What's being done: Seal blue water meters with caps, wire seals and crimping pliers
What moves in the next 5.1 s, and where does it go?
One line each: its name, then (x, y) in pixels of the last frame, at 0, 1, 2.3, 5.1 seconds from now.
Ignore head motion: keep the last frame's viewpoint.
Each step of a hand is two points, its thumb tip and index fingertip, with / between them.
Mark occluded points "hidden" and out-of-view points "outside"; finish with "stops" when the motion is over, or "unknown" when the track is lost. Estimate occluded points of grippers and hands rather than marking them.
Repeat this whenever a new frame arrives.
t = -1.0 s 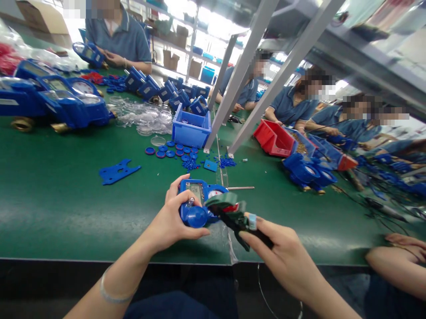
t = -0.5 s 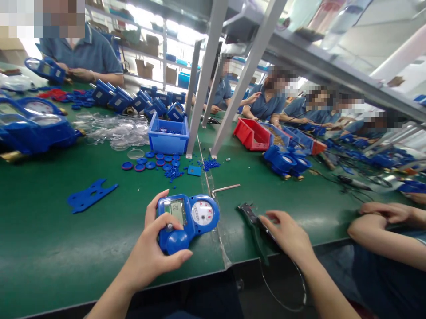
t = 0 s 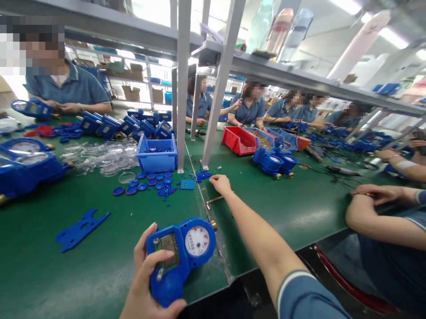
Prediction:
right hand: (209, 177)/(211, 180) (202, 177)/(202, 178) (180, 226)/(189, 212) (298, 169)/(316, 172)

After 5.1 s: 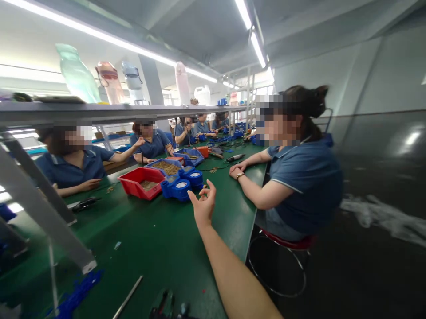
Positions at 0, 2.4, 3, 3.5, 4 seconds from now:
right hand: (189, 190)/(207, 181) (105, 264)/(115, 257) (101, 275)/(111, 270) outside unknown

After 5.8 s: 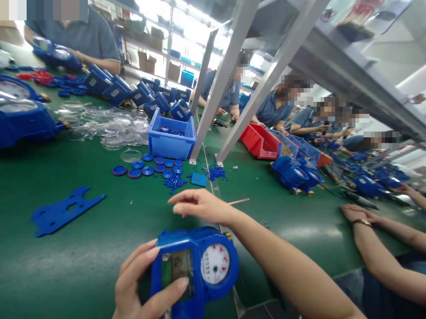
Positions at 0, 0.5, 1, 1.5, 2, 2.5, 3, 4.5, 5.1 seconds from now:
blue water meter: (193, 269) (192, 265) (195, 242) (194, 243) (194, 243) (194, 243) (195, 246) (201, 256) (203, 258)
left hand: (169, 279)/(173, 266) (192, 312)/(180, 262) (192, 282)/(181, 228) (194, 278)/(179, 229) (193, 280)/(179, 231) (195, 283)/(180, 232) (198, 285)/(180, 234) (216, 300)/(186, 248) (189, 292)/(188, 251)
right hand: (173, 206)/(169, 201) (226, 179)/(228, 180) (221, 229)/(219, 227) (208, 260)/(208, 252) (213, 266)/(213, 260) (217, 264)/(213, 259) (212, 277)/(214, 271) (224, 182)/(226, 183) (227, 186)/(227, 186)

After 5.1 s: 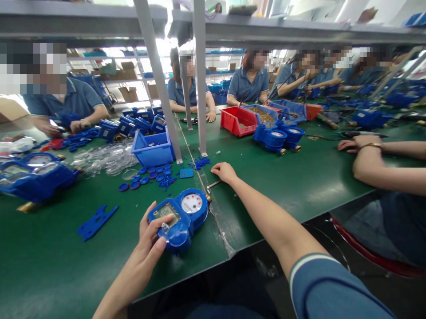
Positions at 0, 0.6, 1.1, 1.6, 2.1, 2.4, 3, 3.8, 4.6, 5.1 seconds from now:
blue water meter: (178, 217) (183, 215) (183, 215) (183, 216) (183, 216) (184, 215) (183, 216) (169, 238) stops
clear round dial cover: (129, 175) (129, 175) (129, 175) (129, 175) (129, 175) (129, 175) (129, 175) (129, 175) (130, 172) (146, 180)
left hand: (164, 232)/(172, 218) (186, 238)/(178, 219) (187, 238)/(180, 220) (187, 237)/(180, 219) (186, 239)/(179, 220) (187, 239)/(181, 220) (196, 248)/(181, 220) (154, 290)/(140, 216) (143, 167)/(140, 164) (141, 178)/(140, 167)
right hand: (211, 170)/(213, 170) (196, 251)/(198, 254) (195, 248)/(196, 251) (196, 254)/(192, 249) (194, 255)/(198, 251) (188, 249)/(193, 259) (193, 258)/(190, 255) (191, 245)/(194, 210) (211, 234)/(212, 212) (215, 226)/(217, 207)

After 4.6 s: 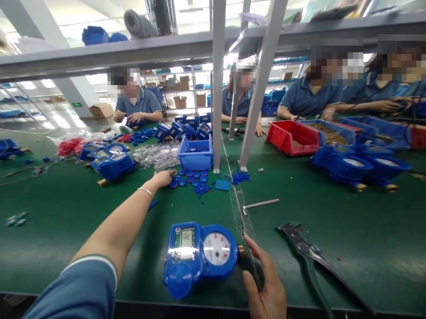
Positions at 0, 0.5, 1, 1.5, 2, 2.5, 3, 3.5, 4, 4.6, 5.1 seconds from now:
green-handled crimping pliers: (306, 251) (306, 251) (306, 251) (306, 251) (306, 251) (311, 257) (290, 268) (234, 296) (227, 298) (224, 298) (227, 295)
clear round dial cover: (172, 173) (187, 187) (216, 246) (217, 247) (216, 250) stops
left hand: (184, 171)/(181, 168) (185, 184)/(185, 173) (202, 211)/(205, 200) (208, 216)/(212, 207) (220, 245)/(227, 247) (216, 250)/(226, 246) (216, 252)/(227, 244) (214, 251)/(226, 243) stops
right hand: (245, 270)/(249, 243) (254, 264)/(260, 241) (209, 248)/(220, 222) (212, 246)/(221, 224) (258, 238)/(264, 225) (322, 269)/(322, 252) (293, 284)/(288, 243) outside/(236, 276) outside/(234, 277) outside/(231, 270) (251, 318)/(235, 267)

